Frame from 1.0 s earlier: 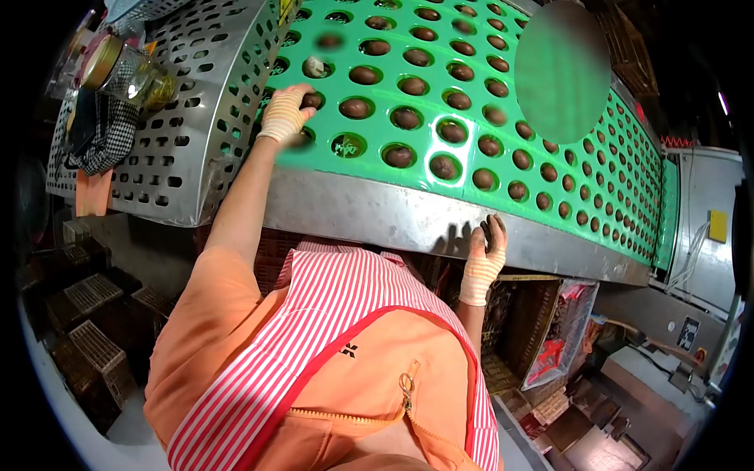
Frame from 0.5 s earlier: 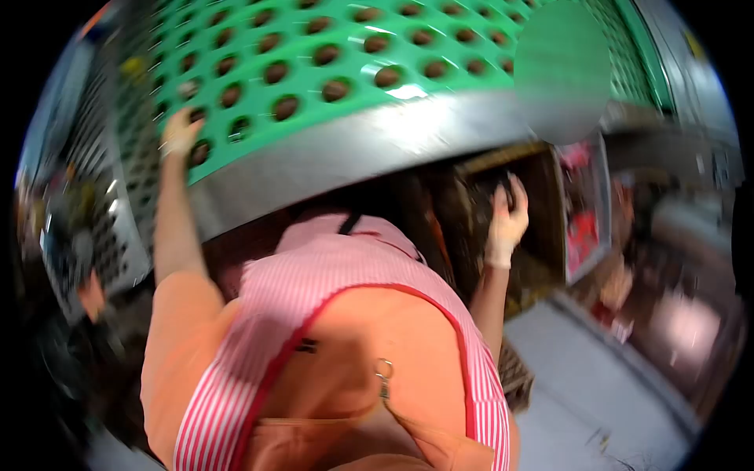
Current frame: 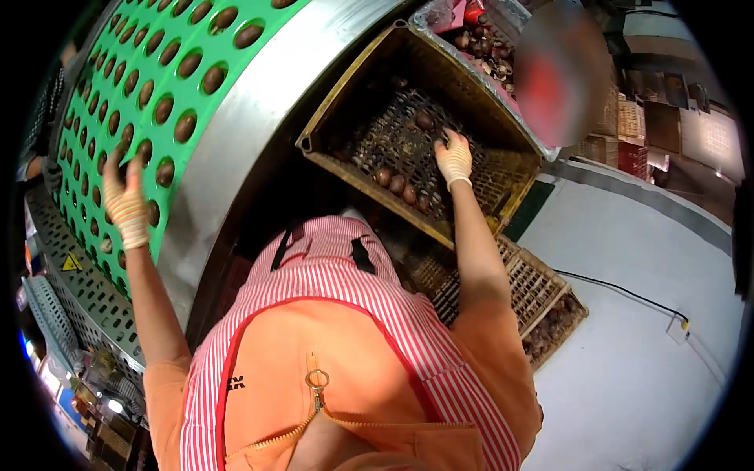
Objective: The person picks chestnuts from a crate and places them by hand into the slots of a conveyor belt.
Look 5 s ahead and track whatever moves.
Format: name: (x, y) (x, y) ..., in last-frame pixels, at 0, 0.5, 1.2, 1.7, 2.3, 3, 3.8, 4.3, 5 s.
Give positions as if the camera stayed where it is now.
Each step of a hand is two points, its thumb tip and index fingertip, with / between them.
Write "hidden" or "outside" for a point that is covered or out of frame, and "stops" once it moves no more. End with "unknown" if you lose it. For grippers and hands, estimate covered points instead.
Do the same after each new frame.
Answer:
handful of brown chestnuts: hidden hidden (405, 98) (456, 136) (453, 180) (428, 202) (314, 147) (158, 134) (135, 117)
small handful of brown chestnuts: hidden hidden hidden hidden (415, 152) (404, 181) (164, 202) (142, 175) (157, 175)
left hand: (135, 157)/(123, 142) (390, 92)/(389, 67) (380, 96)/(391, 74) (394, 123)/(421, 119) (407, 161)/(415, 151) (414, 197)/(409, 189) (169, 227)/(163, 203) (137, 188)/(128, 180) (160, 192)/(152, 177)
right hand: (439, 142)/(447, 128) (397, 94)/(407, 76) (400, 109)/(407, 94) (473, 128)/(449, 121) (445, 181)/(444, 177) (408, 188)/(411, 188) (315, 156)/(313, 127) (156, 155)/(159, 127) (143, 114)/(139, 120)

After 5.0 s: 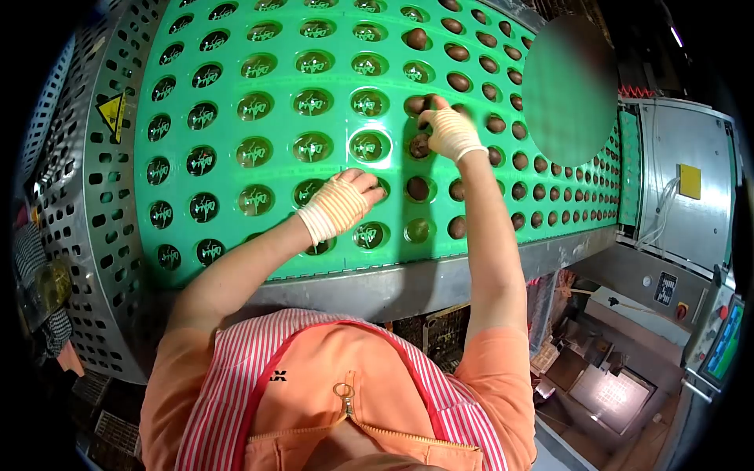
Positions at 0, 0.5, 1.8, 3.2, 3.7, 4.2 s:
small handful of brown chestnuts: (376, 188) (370, 193) hidden (403, 239) (379, 230) (379, 230)
brown chestnut: hidden hidden hidden (471, 361) (424, 224) hidden
left hand: (364, 208)/(381, 192) (355, 203)/(371, 192) (434, 296)/(449, 283) (406, 254)/(407, 233) (310, 248)/(308, 217) (293, 224)/(294, 199)
right hand: (438, 134)/(423, 121) (423, 135)/(428, 106) (420, 346)/(425, 344) (467, 356)/(478, 353) (414, 228)/(430, 202) (412, 171)/(421, 149)

